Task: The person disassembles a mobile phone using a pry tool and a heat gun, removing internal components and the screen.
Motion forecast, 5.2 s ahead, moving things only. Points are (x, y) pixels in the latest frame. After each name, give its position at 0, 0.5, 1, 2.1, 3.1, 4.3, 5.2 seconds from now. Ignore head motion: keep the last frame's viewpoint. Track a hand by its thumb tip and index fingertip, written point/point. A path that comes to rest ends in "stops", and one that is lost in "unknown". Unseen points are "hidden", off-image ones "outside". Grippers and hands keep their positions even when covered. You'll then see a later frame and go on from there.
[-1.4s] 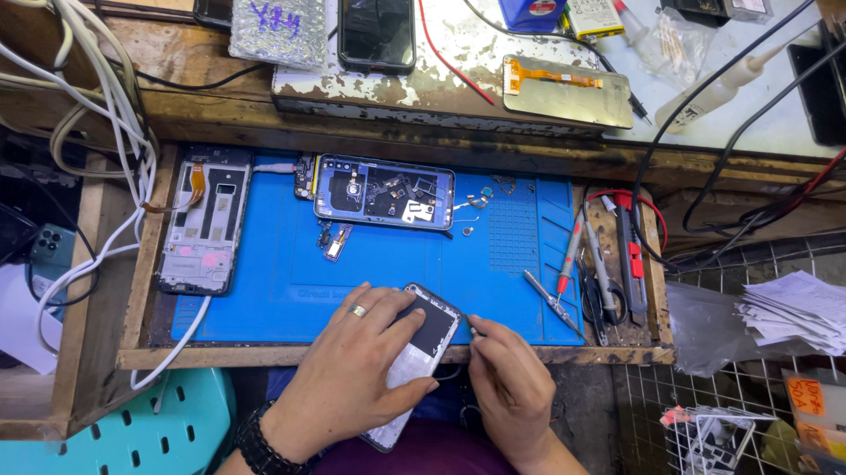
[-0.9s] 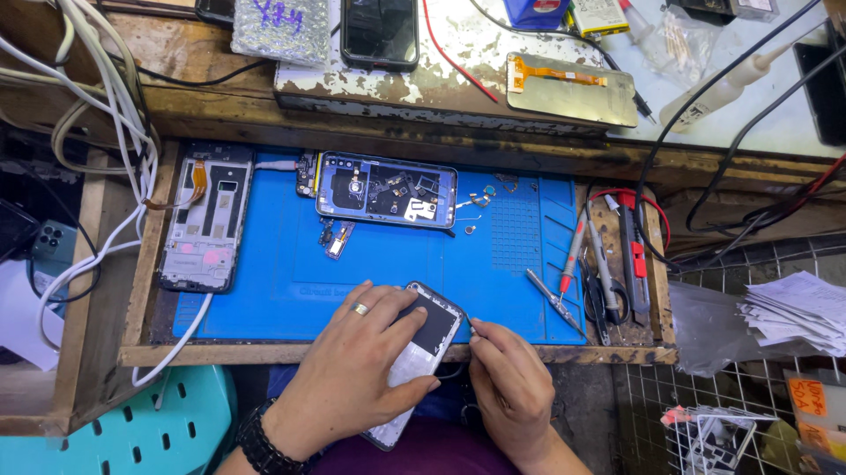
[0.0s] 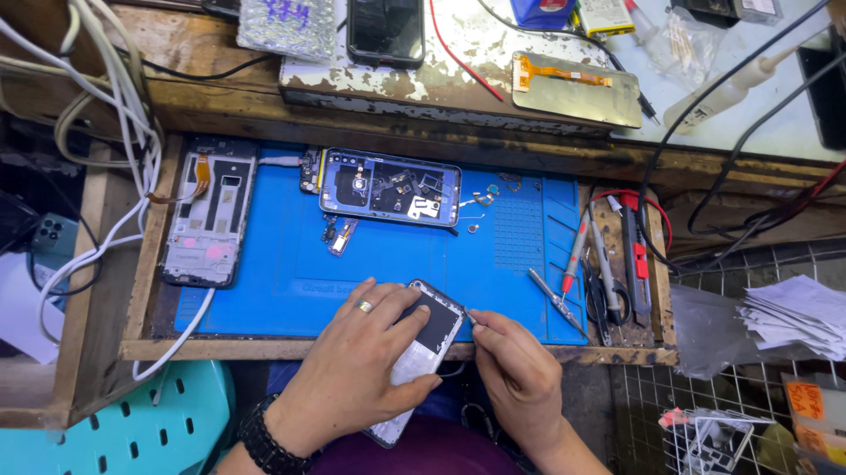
phone screen assembly with black and silver back: (418, 355) (416, 356) (417, 355) (412, 355) (401, 336) (395, 334) (393, 334)
thin pry tool with copper-colored handle: (473, 321) (473, 318) (473, 317) (474, 274) (474, 313) (453, 316) (450, 310)
left hand: (431, 383)/(424, 314) (429, 384)/(421, 314) (429, 385)/(424, 316) (427, 384)/(420, 314) (413, 379)/(427, 332) (417, 374)/(425, 330) (418, 371)/(426, 330)
right hand: (480, 342)/(480, 327) (481, 341)/(476, 326) (482, 338)/(475, 324) (458, 304)/(458, 291) (478, 339)/(480, 322) (455, 337)/(456, 323) (454, 335)/(454, 319)

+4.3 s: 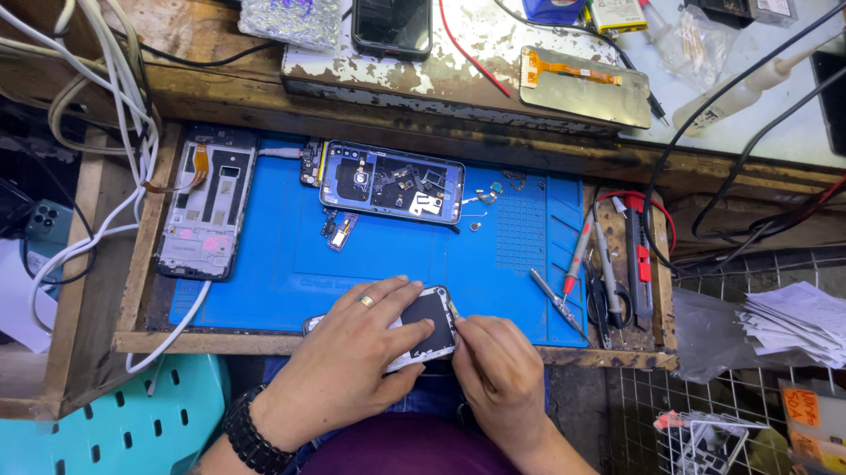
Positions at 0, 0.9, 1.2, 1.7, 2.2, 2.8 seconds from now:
thin pry tool with copper-colored handle: (456, 315) (454, 310) (453, 312) (455, 312) (453, 308) (518, 328)
right hand: (458, 337)/(459, 323) (456, 335)/(458, 319) (459, 337)/(460, 322) (458, 336)/(460, 321) (455, 329)/(457, 315) (493, 324)/(490, 305)

